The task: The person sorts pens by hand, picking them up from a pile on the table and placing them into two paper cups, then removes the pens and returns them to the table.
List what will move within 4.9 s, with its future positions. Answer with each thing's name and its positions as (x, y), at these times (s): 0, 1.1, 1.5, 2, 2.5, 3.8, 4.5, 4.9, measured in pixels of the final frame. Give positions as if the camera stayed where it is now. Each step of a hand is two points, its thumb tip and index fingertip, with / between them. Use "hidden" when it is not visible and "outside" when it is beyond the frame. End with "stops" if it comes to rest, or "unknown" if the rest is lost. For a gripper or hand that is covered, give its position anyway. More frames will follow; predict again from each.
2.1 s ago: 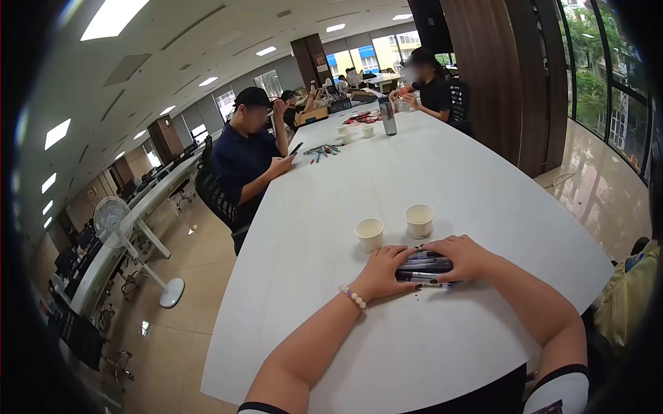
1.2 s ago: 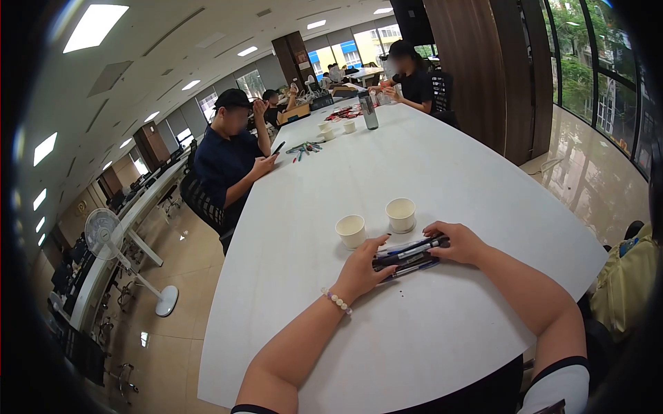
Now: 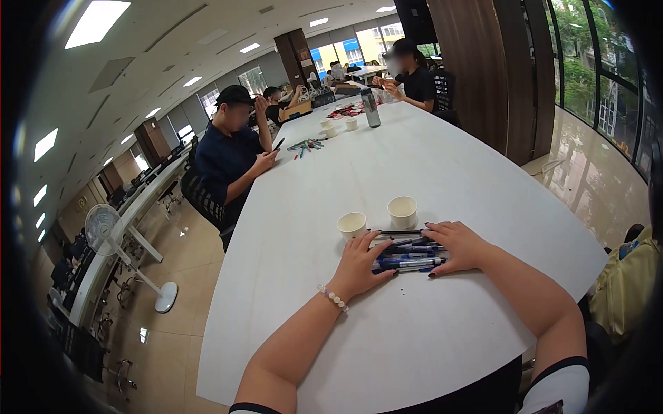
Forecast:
left hand: (391, 273)/(391, 242) (394, 274)/(388, 236) (391, 273)/(389, 240) (390, 266)/(386, 235) (389, 266)/(387, 237) (387, 263)/(387, 250) (379, 248)/(375, 245) (378, 248)/(375, 245)
right hand: (433, 278)/(424, 233) (424, 277)/(415, 235) (427, 272)/(414, 242) (433, 234)/(429, 224) (436, 230)/(431, 225) unknown

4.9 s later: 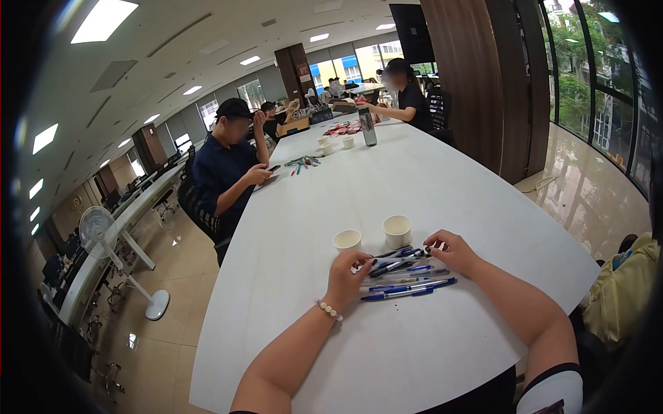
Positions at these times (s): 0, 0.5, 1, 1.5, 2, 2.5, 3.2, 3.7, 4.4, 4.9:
clear pen with black tip: (391, 259) (331, 234) (341, 247) (341, 247) (341, 247) (341, 247) hidden hidden hidden hidden
translucent gray pen: hidden (409, 269) (410, 270) (409, 269) (434, 226) (416, 240) (336, 238) (325, 246) (306, 258) (306, 258)
clear pen with blue cap and grip: hidden hidden hidden hidden hidden hidden hidden hidden (402, 261) (419, 222)
left hand: (372, 264)/(369, 262) (315, 235)/(313, 233) (345, 256)/(339, 241) (367, 272)/(368, 266) (372, 276)/(372, 269) (373, 269)/(370, 255) (333, 241)/(331, 241) (348, 258)/(342, 241) (382, 292)/(380, 285) (378, 282)/(377, 275)
right hand: (430, 252)/(427, 246) (431, 249)/(428, 242) (428, 269)/(429, 261) (427, 268)/(426, 265) (444, 227)/(442, 225) (436, 234)/(427, 232) (431, 261)/(427, 249) (424, 263)/(420, 256) (414, 262)/(408, 255) (439, 225)/(437, 221)

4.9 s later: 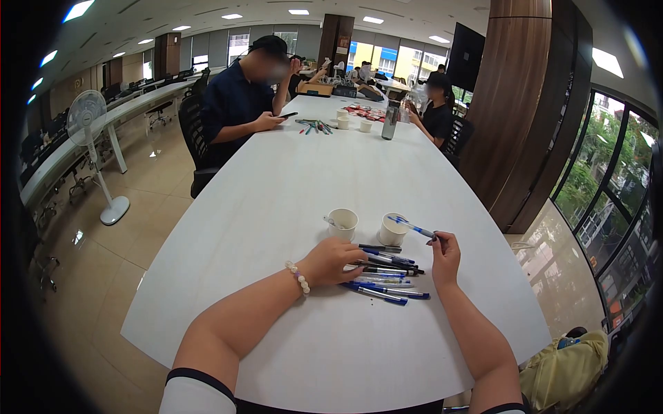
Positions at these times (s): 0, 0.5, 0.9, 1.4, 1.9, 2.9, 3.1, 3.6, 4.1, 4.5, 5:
black pen: hidden (375, 258) (376, 258) (346, 220) (341, 221) (332, 221) stops
blue ballpoint pen: hidden hidden hidden (386, 256) (386, 256) (390, 256) (399, 247) (422, 239) (422, 235) (412, 232) (412, 232)
silver and black pen: (394, 270) (394, 270) (394, 270) (394, 270) (394, 270) (394, 270) (394, 270) (394, 270) (388, 275) (388, 273) (385, 247)
left hand: (360, 270)/(362, 263) (356, 264)/(356, 254) (355, 261)/(353, 255) (343, 218)/(335, 216) (341, 234)/(346, 213) (362, 272)/(364, 264) (361, 271)/(362, 262) (360, 271)/(360, 262) (360, 270)/(359, 263) (360, 268)/(361, 263) (356, 247)/(355, 245)
right hand: (433, 240)/(432, 235) (433, 243)/(438, 226) (436, 242)/(441, 228) (434, 242)/(437, 232) (407, 267)/(406, 259) (404, 264)/(408, 259) (418, 249)/(419, 245) (436, 244)/(438, 238) (434, 244)/(442, 236) (431, 242)/(429, 237) (433, 244)/(441, 230)

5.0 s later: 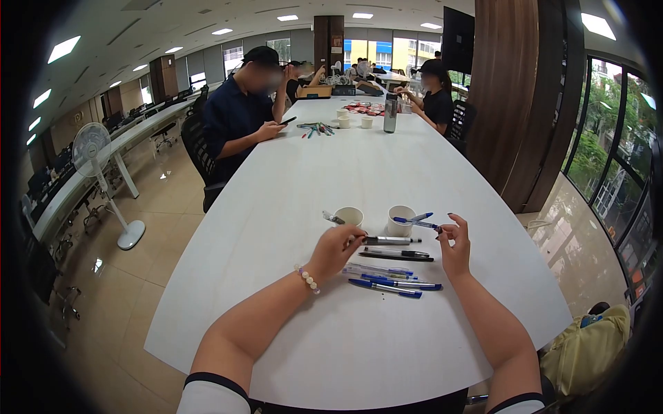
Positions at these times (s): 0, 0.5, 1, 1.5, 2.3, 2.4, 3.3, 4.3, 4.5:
silver and black pen: (390, 240) (340, 209) (343, 215) stops
slim black pen: (397, 257) (397, 257) (397, 257) (397, 257) (396, 264) (388, 262) (340, 199) (333, 211) (334, 211)
clear pen with blue grip: (383, 270) (383, 270) (383, 270) (383, 270) (387, 268) (393, 270) (375, 269) (427, 227) (427, 226)
left hand: (363, 243)/(362, 241) (322, 201)/(323, 196) (332, 208)/(329, 205) (345, 224)/(348, 216) (364, 262)/(371, 257) (362, 261)/(369, 257) (343, 217)/(342, 207) (333, 212)/(306, 185) (332, 212)/(310, 185)
right hand: (441, 232)/(448, 217) (447, 230)/(452, 217) (446, 234)/(451, 222) (429, 247)/(430, 245) (411, 273)/(412, 268) (411, 276)/(411, 271) (398, 275)/(399, 269) (442, 233)/(446, 230) (441, 234)/(444, 231)

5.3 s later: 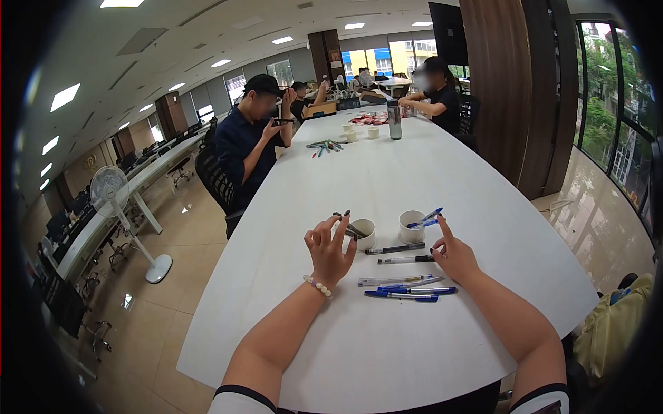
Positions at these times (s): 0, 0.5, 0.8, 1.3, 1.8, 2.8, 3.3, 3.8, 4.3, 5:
clear pen with black cap: (407, 260) (407, 260) (415, 257) (408, 260) (409, 257) (351, 222) (374, 211) (374, 211) (374, 211) (379, 200)
clear pen with blue tip: (395, 279) (395, 279) (395, 279) (395, 279) (395, 279) (392, 277) (406, 248) (435, 226) (425, 225) hidden
left hand: (352, 238)/(346, 217) (372, 258)/(380, 247) (378, 266)/(388, 256) (377, 271)/(378, 264) (377, 262)/(375, 257) (347, 230)/(347, 228) (359, 243)/(359, 233) (367, 249)/(369, 241) (370, 251)/(373, 242) (380, 205)/(382, 197)
right hand: (437, 252)/(440, 217) (439, 247)/(456, 206) (442, 244)/(462, 206) (443, 244)/(460, 208) (444, 242)/(453, 213) (422, 272)/(422, 270) (430, 254)/(432, 251) (454, 229)/(455, 226) (440, 230)/(439, 218) (431, 245)/(436, 219)

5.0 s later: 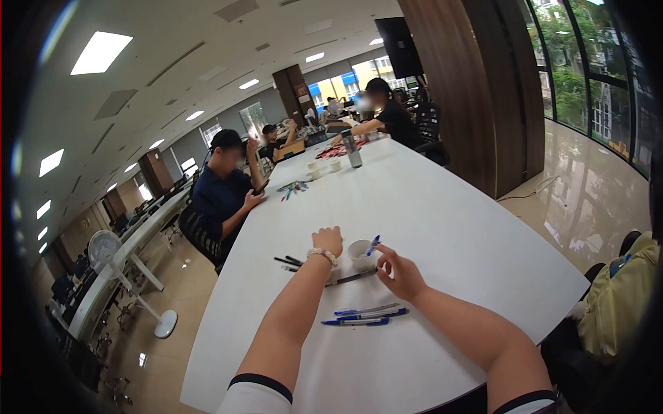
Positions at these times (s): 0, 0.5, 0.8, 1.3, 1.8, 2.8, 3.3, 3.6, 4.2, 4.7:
clear pen with black cap: (321, 240) (322, 232) (323, 227) (294, 266) (284, 265) stops
dark gray pen: (351, 277) (351, 277) (351, 277) (351, 277) (351, 277) (354, 282) (334, 275) (289, 251) (295, 270) (291, 270)
slim clear blue pen: (366, 309) (366, 309) (366, 309) (366, 309) (366, 309) (375, 287) (378, 284) (382, 269) (383, 259) (382, 257)
blue and silver pen: (373, 315) (373, 315) (373, 315) (373, 315) (373, 315) (377, 289) (378, 289) stops
left hand: (337, 240)/(337, 232) (330, 235)/(333, 224) (318, 222)/(319, 202) (301, 269)/(301, 258) (328, 291)/(333, 282) (332, 293)/(327, 287) (321, 279)/(318, 276) (272, 257)/(268, 252) (304, 277)/(301, 270) (346, 332)/(349, 315)
right hand: (378, 272)/(376, 248) (377, 269)/(375, 245) (380, 268)/(378, 244) (384, 268)/(382, 245) (380, 291)/(376, 282) (394, 291)/(393, 283) (394, 286)/(398, 282) (396, 269)/(398, 265) (403, 260)/(395, 254) (400, 261)/(391, 254)

